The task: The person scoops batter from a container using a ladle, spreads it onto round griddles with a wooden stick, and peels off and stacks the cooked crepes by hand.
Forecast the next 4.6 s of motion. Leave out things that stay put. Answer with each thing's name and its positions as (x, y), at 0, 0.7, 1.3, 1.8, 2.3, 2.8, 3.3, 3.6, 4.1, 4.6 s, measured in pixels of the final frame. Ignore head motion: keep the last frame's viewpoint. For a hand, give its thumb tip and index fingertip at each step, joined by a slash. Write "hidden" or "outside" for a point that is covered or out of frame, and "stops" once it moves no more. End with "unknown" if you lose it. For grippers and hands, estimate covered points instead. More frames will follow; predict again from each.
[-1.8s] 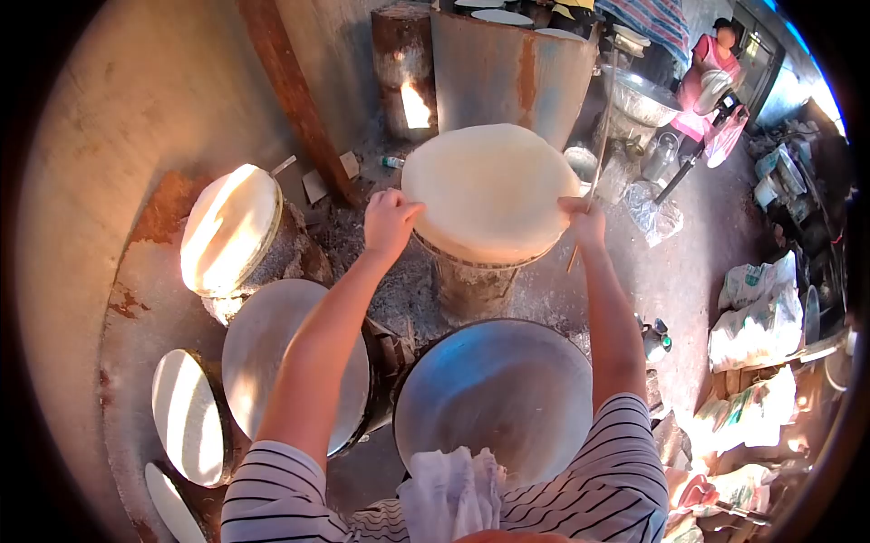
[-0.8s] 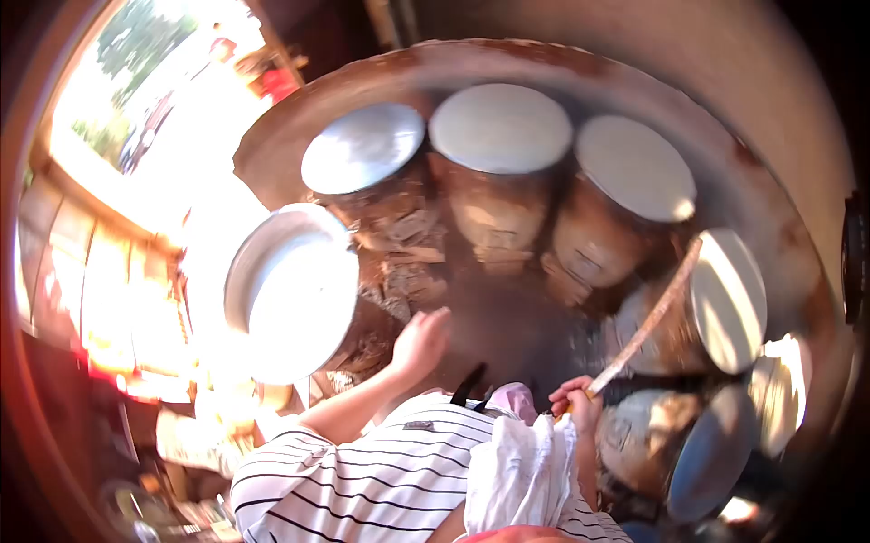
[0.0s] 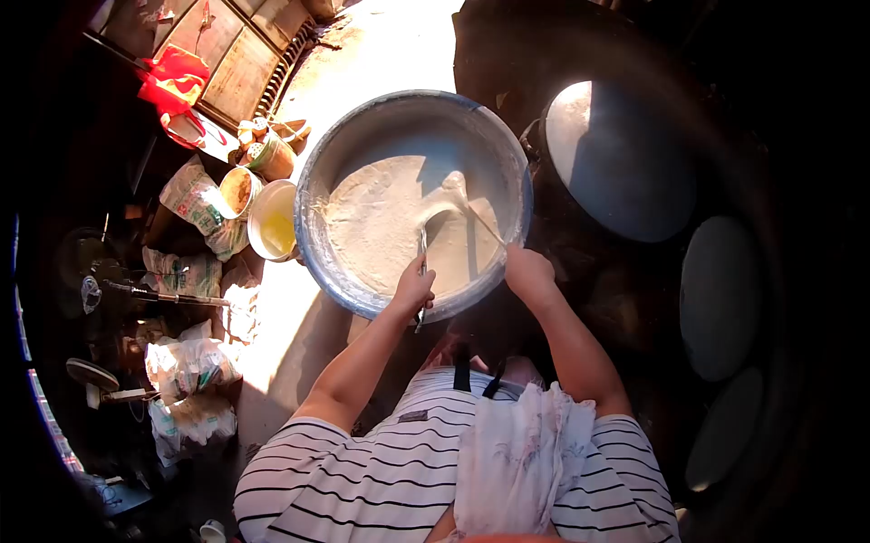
long flat wooden stick: (489, 231) (475, 199) outside (457, 208) (644, 241) (667, 262) (686, 229) (688, 217) (682, 171) (669, 174)
metal ladle: (423, 251) (446, 220) hidden (361, 141) (718, 191) (708, 214) (681, 151) (657, 126) (625, 100) (596, 122)
left hand: (431, 275)/(421, 255) (462, 220)/(459, 218) unknown
right hand: (515, 262)/(513, 258) (489, 279)/(488, 269) (419, 72)/outside (475, 283)/(458, 259) (592, 328)/(616, 316) (631, 293)/(645, 281) (651, 270)/(666, 255) (660, 261)/(667, 248) (671, 219)/(674, 206) (664, 212)/(665, 198)

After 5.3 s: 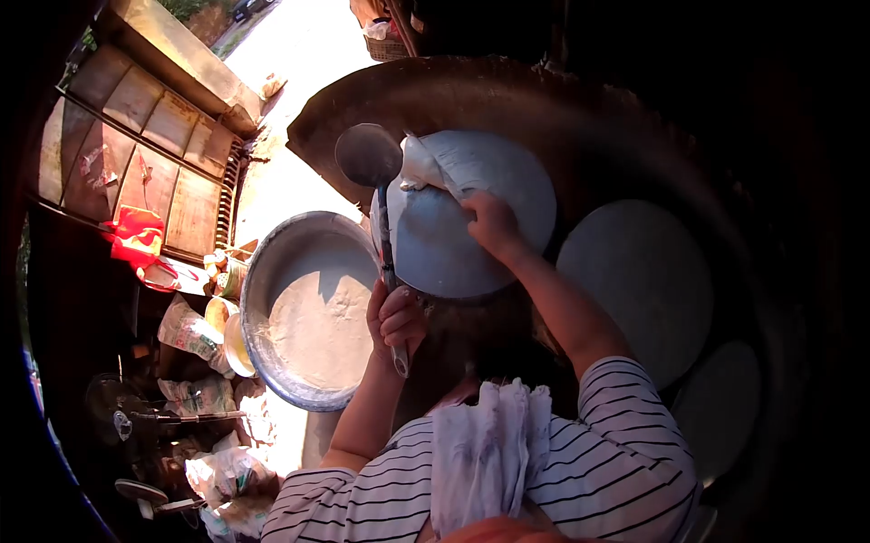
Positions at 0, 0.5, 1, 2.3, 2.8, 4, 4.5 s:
long flat wooden stick: (449, 183) (458, 206) (450, 179) (468, 245) (405, 297) (486, 265) (497, 273)
metal ladle: (385, 231) (334, 227) (319, 238) (307, 280) (265, 309) (388, 270) (386, 217)
left hand: (377, 279)/(381, 310) (336, 283)/(345, 316) (317, 285)/(328, 310) (308, 332)/(310, 328) (261, 311)/(254, 331) (360, 299)/(343, 330) (380, 232)/(362, 258)
right hand: (477, 216)/(467, 207) (516, 239)/(504, 228) (511, 207)/(498, 197) (503, 340)/(498, 324) (393, 315)/(406, 305) (507, 315)/(515, 296) (504, 329)/(509, 312)

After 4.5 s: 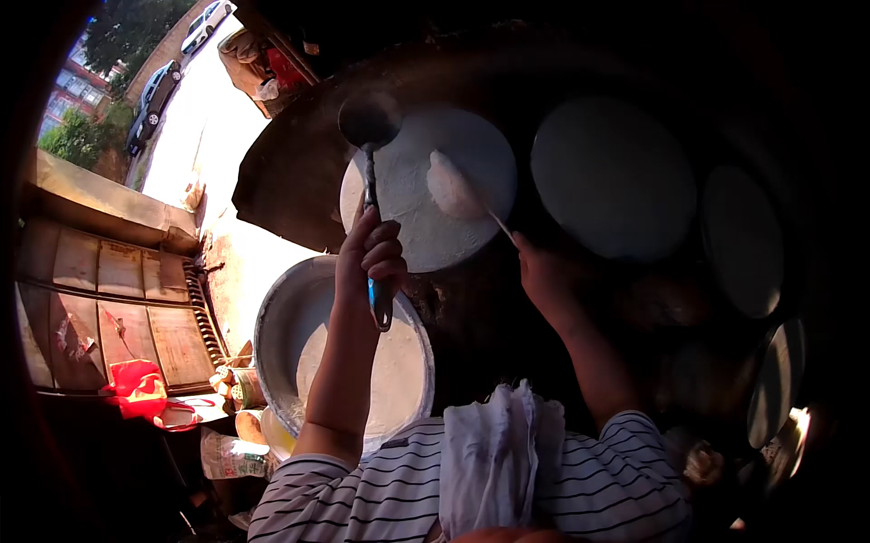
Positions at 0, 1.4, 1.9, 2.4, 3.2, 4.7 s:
long flat wooden stick: (489, 212) (459, 389) outside outside (712, 542) (737, 519)
metal ladle: (370, 190) (511, 445) hidden outside (745, 511) (743, 495)
left hand: (370, 208)/(365, 239) (452, 479)/(429, 514) unknown
right hand: (524, 257)/(519, 241) (501, 420)/(499, 400) outside outside (694, 538)/(700, 539) outside/(713, 541)

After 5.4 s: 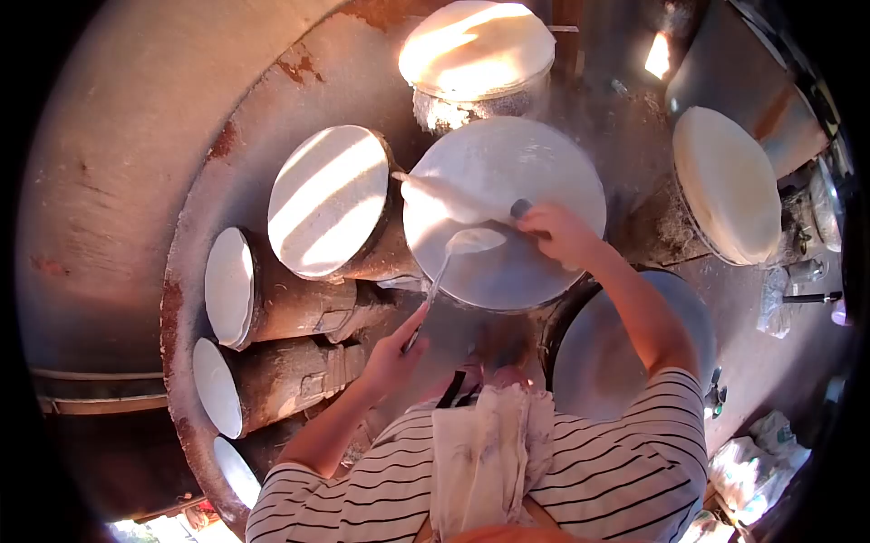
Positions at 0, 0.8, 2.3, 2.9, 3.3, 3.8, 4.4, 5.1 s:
long flat wooden stick: (462, 201) (532, 213) (517, 286) (556, 300) (548, 281) (535, 273) (511, 254) (631, 439)
metal ladle: (435, 288) (407, 290) (310, 292) (423, 260) (474, 237) (424, 248) (414, 315) outside
left hand: (425, 345)/(420, 305) (402, 350)/(399, 317) (309, 331)/(313, 288) (424, 304)/(428, 244) (465, 274)/(478, 237) (426, 247)/(412, 268) (405, 312)/(385, 336) (477, 531)/outside
right hand: (540, 235)/(522, 226) (597, 270)/(585, 254) (500, 340)/(511, 323) (547, 369)/(549, 354) (543, 336)/(551, 314) (556, 331)/(558, 310) (521, 325)/(529, 302) (573, 491)/(591, 478)

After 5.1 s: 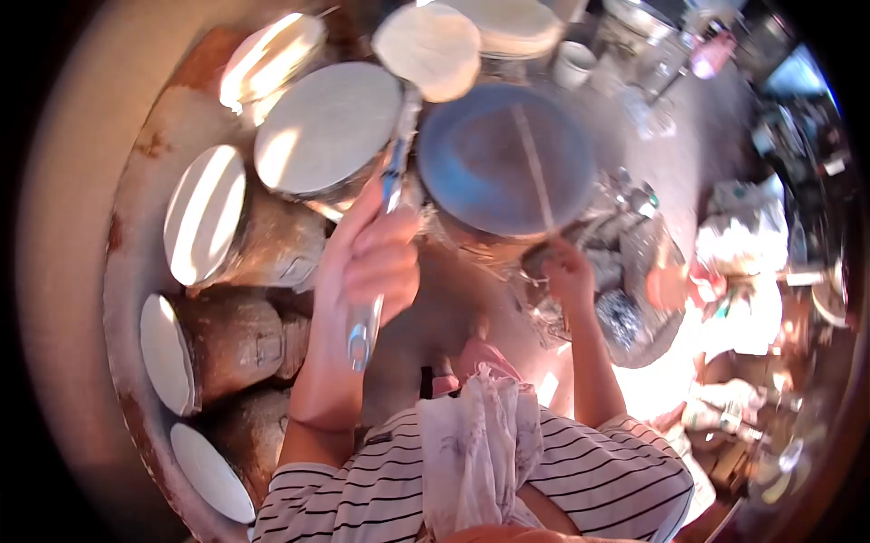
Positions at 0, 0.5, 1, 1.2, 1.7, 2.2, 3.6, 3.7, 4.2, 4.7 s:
long flat wooden stick: (537, 176) (587, 230) (589, 169) (560, 160) (577, 154) (541, 121) (521, 161) (537, 152) (549, 184) (465, 191)
metal ladle: (397, 163) (591, 184) (538, 133) (517, 127) (481, 105) (455, 126) (494, 247) (484, 254) (478, 240) (402, 175)
left hand: (370, 183)/(359, 240) (594, 182)/(595, 177) (541, 145)/(543, 126) (512, 147)/(519, 126) (469, 135)/(476, 108) (459, 158)/(451, 130) (497, 294)/(489, 259) (489, 308)/(476, 277) (498, 302)/(477, 272) (424, 260)/(396, 211)
right hand: (547, 268)/(550, 246) (569, 274)/(578, 259) (570, 230)/(577, 210) (540, 226)/(544, 205) (564, 216)/(567, 199) (560, 179)/(552, 161) (577, 172)/(565, 165) (570, 162)/(558, 155) (612, 195)/(599, 188) (492, 261)/(492, 246)

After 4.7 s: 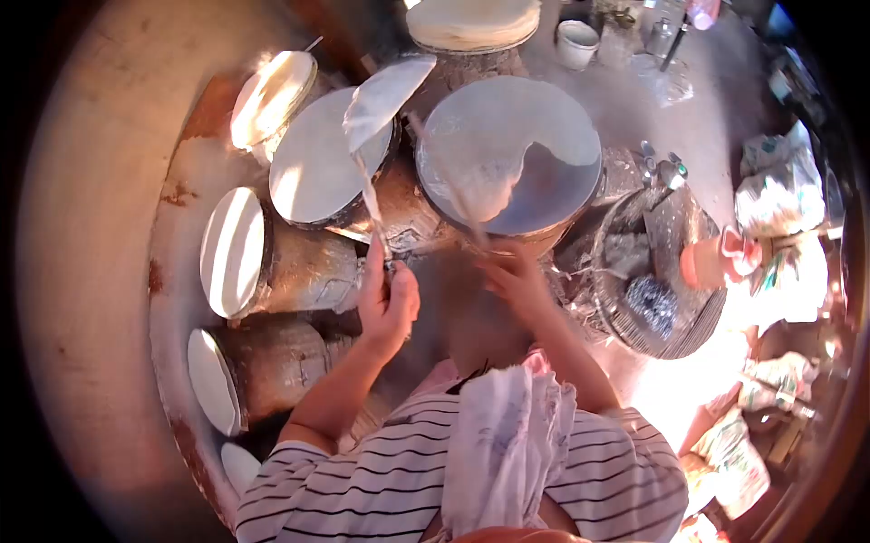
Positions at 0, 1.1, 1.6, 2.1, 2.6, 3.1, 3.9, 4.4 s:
long flat wooden stick: (455, 197) (534, 225) (592, 189) (566, 168) (568, 182) (443, 365) (310, 513) (240, 478)
metal ladle: (370, 197) (406, 194) (521, 151) (569, 142) (499, 158) (463, 431) outside outside
left hand: (403, 275)/(371, 232) (428, 273)/(405, 226) (527, 225)/(501, 180) (575, 175)/(558, 147) (500, 160)/(495, 158) (526, 208)/(531, 231) outside outside
right hand: (494, 263)/(494, 249) (553, 273)/(550, 262) (626, 243)/(616, 237) (604, 206)/(599, 187) (617, 234)/(609, 216) (632, 205)/(630, 193) (324, 485)/(312, 485) (248, 461)/(246, 460)

